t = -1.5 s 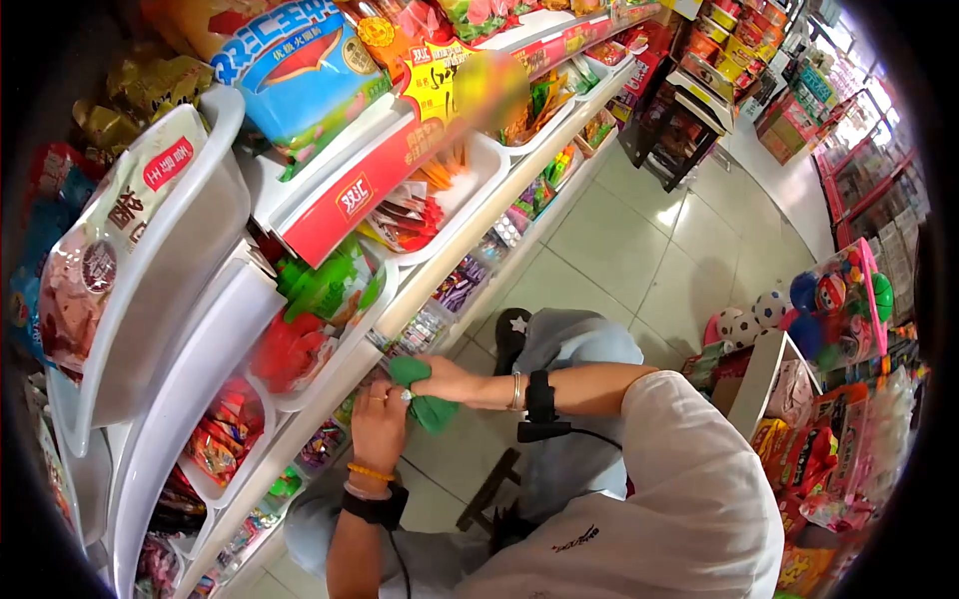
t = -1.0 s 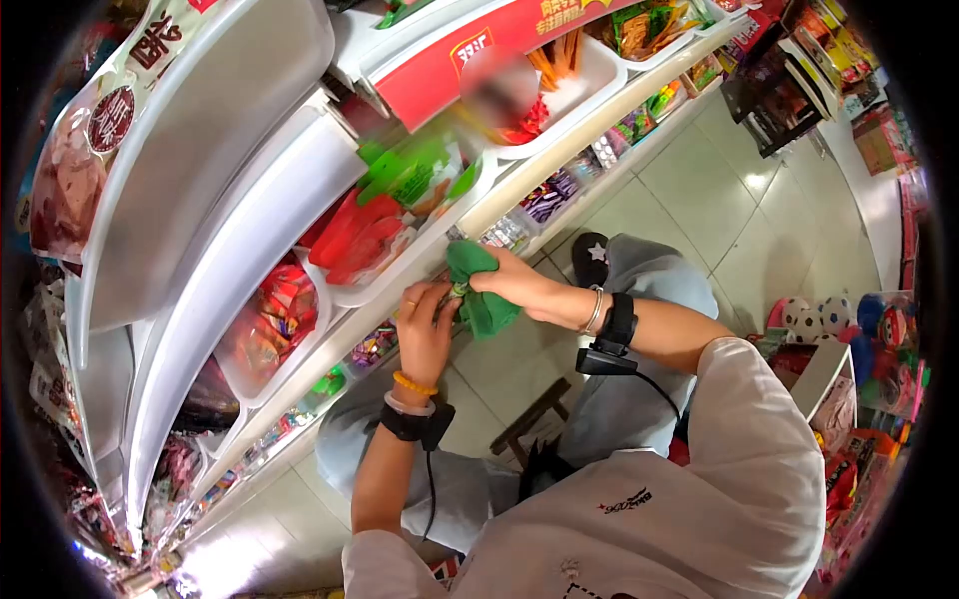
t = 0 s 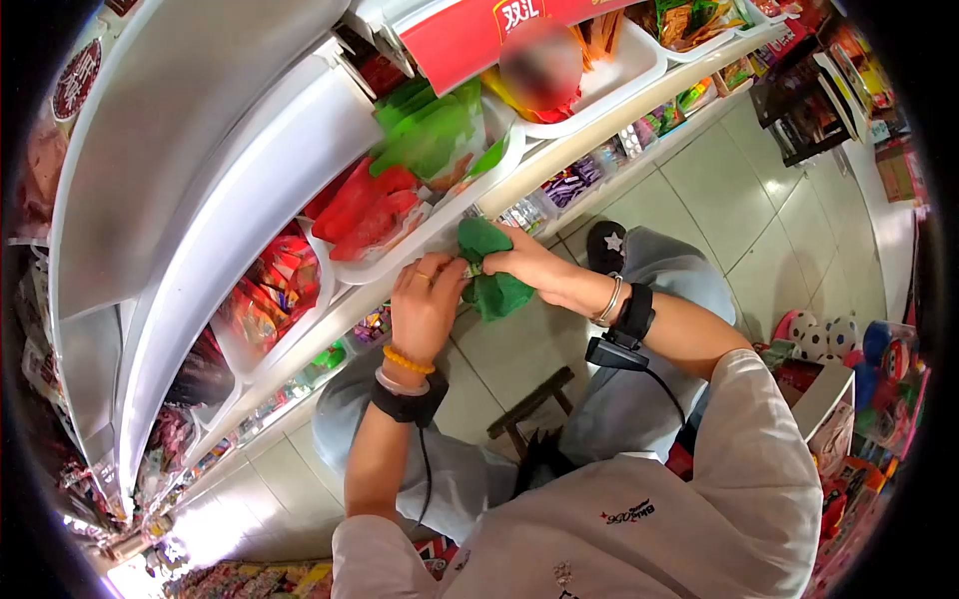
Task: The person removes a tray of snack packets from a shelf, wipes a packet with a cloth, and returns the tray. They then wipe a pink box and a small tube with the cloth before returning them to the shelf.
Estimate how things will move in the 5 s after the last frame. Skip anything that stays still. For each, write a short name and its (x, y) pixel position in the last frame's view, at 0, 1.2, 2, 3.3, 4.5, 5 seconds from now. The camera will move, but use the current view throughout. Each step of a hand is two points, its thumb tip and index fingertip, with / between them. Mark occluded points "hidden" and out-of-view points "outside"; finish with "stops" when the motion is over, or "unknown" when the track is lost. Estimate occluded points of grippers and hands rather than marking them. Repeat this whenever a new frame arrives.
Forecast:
green cloth: (491, 271) (512, 369) (504, 347) (466, 393) (436, 328) (481, 321)
left hand: (459, 283)/(460, 266) (486, 276)/(489, 263) (497, 254)/(499, 242) (482, 371)/(465, 360) (425, 301)/(429, 298) (471, 290)/(476, 295)
right hand: (484, 267)/(464, 242) (500, 370)/(495, 355) (492, 349)/(485, 327) (489, 236)/(488, 235) (482, 270)/(472, 254) (466, 277)/(456, 247)

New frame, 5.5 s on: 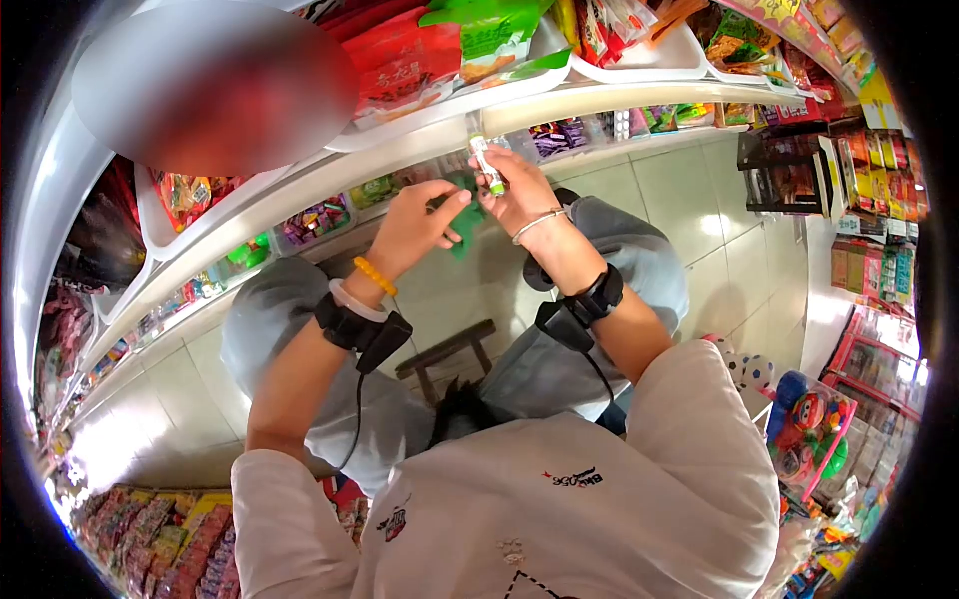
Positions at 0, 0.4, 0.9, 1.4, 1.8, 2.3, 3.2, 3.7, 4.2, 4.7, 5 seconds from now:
small white tube with green cap: (487, 165) (488, 158) (494, 151) (484, 158) (476, 146) (487, 145) (474, 155) (474, 153) stops
left hand: (468, 196)/(465, 204) (467, 198)/(468, 207) (462, 200)/(459, 207) (462, 205)/(464, 211) (463, 207)/(465, 211) (470, 208)/(471, 213) (482, 214)/(483, 214) (480, 222)/(480, 225) stops
right hand: (490, 151)/(485, 149) (494, 149)/(490, 143) (503, 154)/(502, 147) (492, 169)/(489, 153) (493, 154)/(494, 145) (504, 150)/(499, 145) (480, 144)/(477, 152) (476, 135)/(467, 142) (477, 134)/(473, 141) (491, 144)/(481, 142) (485, 135)/(475, 143)

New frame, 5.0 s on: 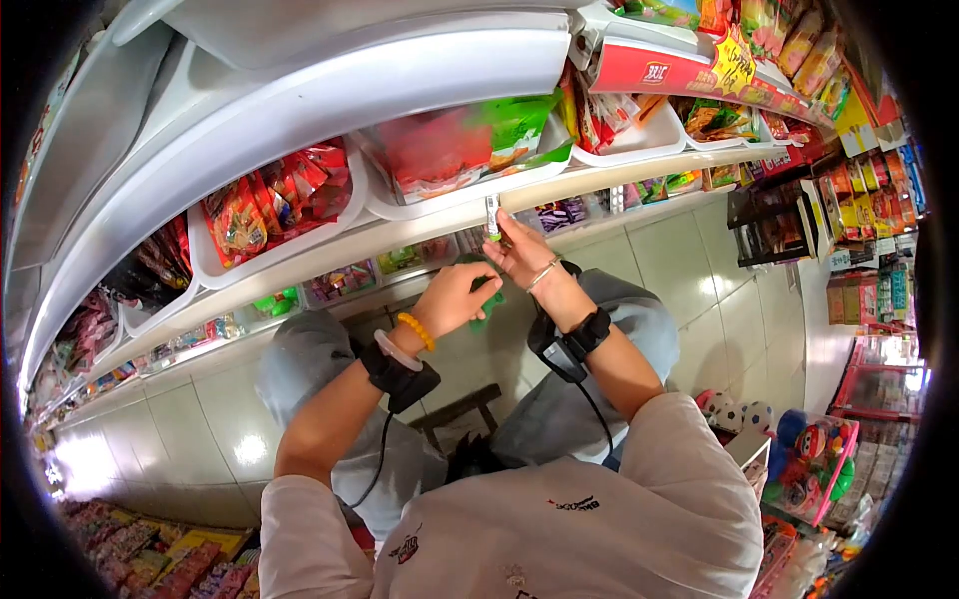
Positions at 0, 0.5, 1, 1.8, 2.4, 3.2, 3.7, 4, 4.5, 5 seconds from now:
green cloth: (487, 298) (486, 301) (485, 302) (483, 297) (484, 283) (486, 285) (486, 291) (485, 290) (483, 288) (468, 288)
left hand: (500, 286)/(496, 287) (500, 286)/(496, 286) (507, 289)/(502, 290) (501, 290)/(495, 293) (505, 287)/(498, 289) (505, 289)/(498, 289) (505, 288)/(499, 288) (503, 288)/(496, 289) (499, 289)/(492, 292) (476, 269)/(468, 280)
right hand: (501, 213)/(492, 220) (496, 202)/(491, 211) (496, 198)/(491, 210) (507, 224)/(498, 230) (510, 235)/(496, 238) (505, 233)/(494, 235) (506, 229)/(501, 234) (504, 231)/(498, 234) (507, 232)/(497, 232) (490, 228)/(486, 241)

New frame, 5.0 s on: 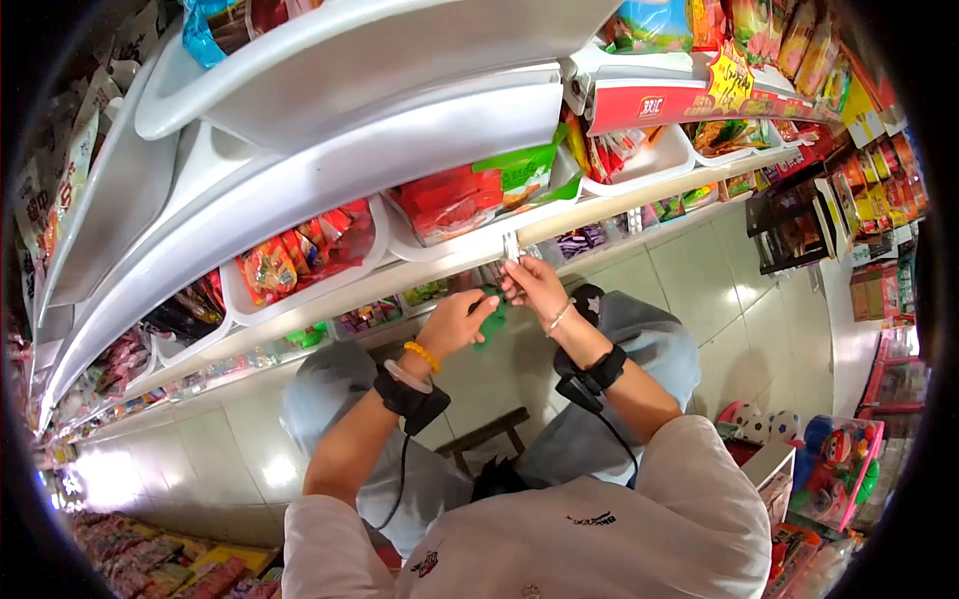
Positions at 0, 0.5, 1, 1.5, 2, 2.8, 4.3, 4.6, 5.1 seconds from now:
green cloth: (490, 320) (492, 314) (509, 301) (508, 308) (479, 313) (475, 334) (507, 274) (474, 312) (483, 290)
small white tube with green cap: (511, 250) (496, 287) (511, 261) (525, 275) (501, 278) (480, 292) (456, 273) (449, 283) (441, 284)
left hand: (496, 303)/(490, 313) (511, 300)/(506, 295) (517, 286)/(506, 288) (507, 279)/(503, 288) (479, 276)/(480, 293) (473, 301)/(477, 314) (445, 271)/(458, 267) (446, 277)/(459, 284) (443, 302)/(439, 271)
right hand: (509, 261)/(506, 274) (493, 315)/(514, 307) (538, 273)/(534, 254) (523, 271)/(522, 275) (501, 278)/(498, 276) (488, 290)/(484, 285) (512, 306)/(505, 253) (472, 341)/(475, 291) (468, 289)/(469, 249)

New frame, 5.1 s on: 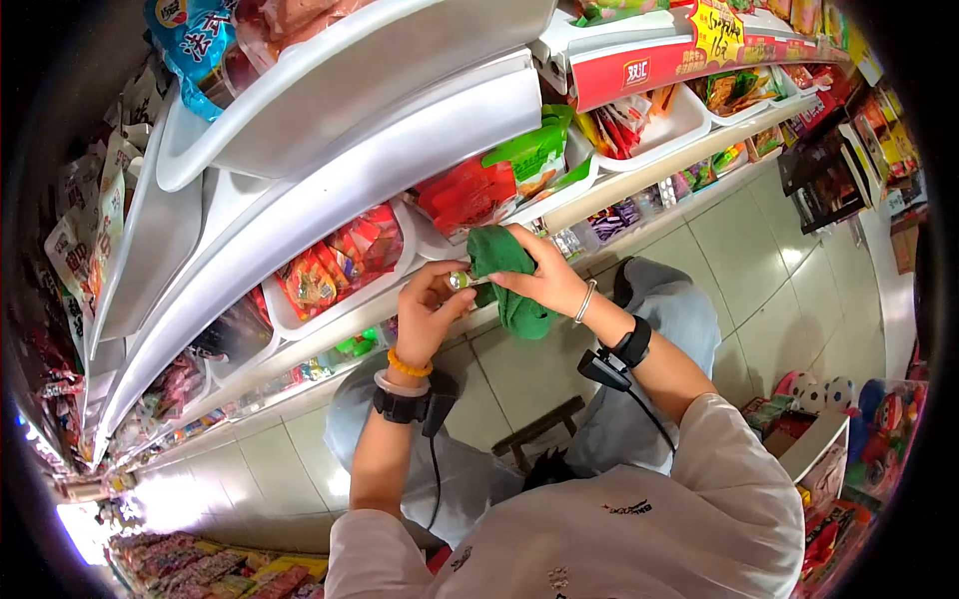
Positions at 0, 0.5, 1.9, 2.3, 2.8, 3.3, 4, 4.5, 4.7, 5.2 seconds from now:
green cloth: (509, 280) (509, 287) (573, 259) (557, 259) (558, 264) (529, 279) (530, 315) (492, 338) (488, 345) (502, 340)
small white tube with green cap: (469, 280) (466, 285) (542, 273) (529, 284) (519, 286) (499, 279) hidden hidden hidden (478, 325)
left hand: (473, 296)/(466, 268) (461, 295)/(457, 274) (533, 293)/(521, 274) (519, 302)/(497, 289) (502, 296)/(475, 283) (505, 292)/(485, 278) (512, 318)/(512, 304) (471, 345)/(465, 332) (460, 346)/(454, 340) (478, 328)/(472, 328)
right hand: (495, 281)/(491, 243) (493, 273)/(489, 243) (579, 239)/(571, 215) (573, 233)/(564, 212) (581, 225)/(556, 215) (540, 316)/(533, 248) (527, 326)/(531, 301) (496, 353)/(493, 324) (485, 356)/(486, 326) (498, 349)/(489, 306)

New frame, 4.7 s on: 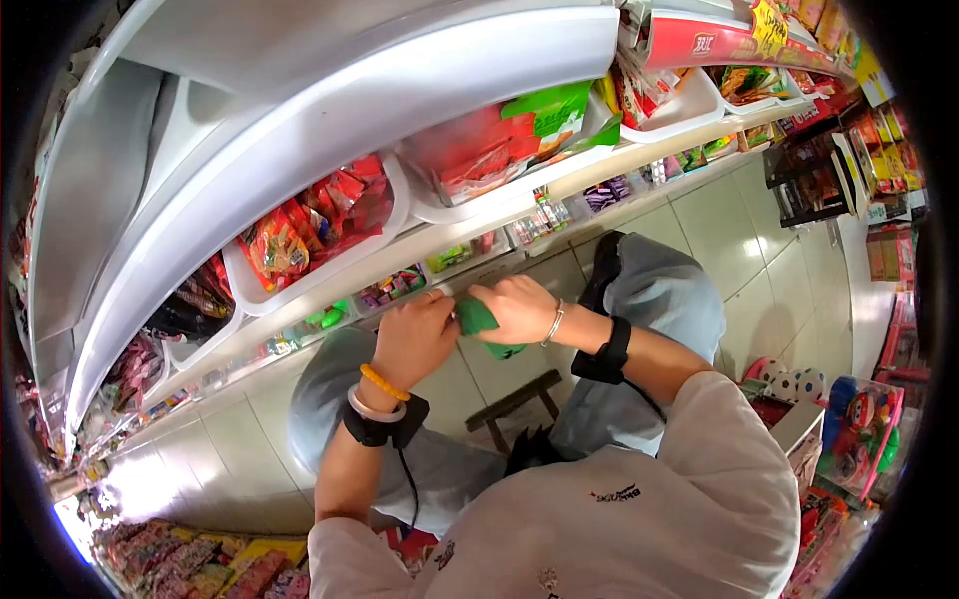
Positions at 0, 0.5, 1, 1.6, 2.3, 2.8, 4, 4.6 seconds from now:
green cloth: (481, 320) (499, 316) (573, 274) (528, 286) (505, 273) (534, 272) (511, 305) (545, 283)
small white tube with green cap: hidden (474, 299) (526, 245) (481, 254) (446, 260) (483, 259) hidden (512, 301)
left hand: (453, 322)/(445, 315) (475, 303)/(467, 302) (506, 255)/(510, 235) (481, 264)/(480, 239) (409, 270)/(434, 246) (445, 255)/(478, 241) (507, 291)/(503, 242) (499, 329)/(481, 232)
right hand: (477, 333)/(479, 298) (495, 326)/(486, 278) (579, 261)/(559, 234) (519, 279)/(504, 250) (488, 252)/(482, 246) (517, 251)/(509, 240) (510, 297)/(494, 262) (532, 284)/(523, 250)

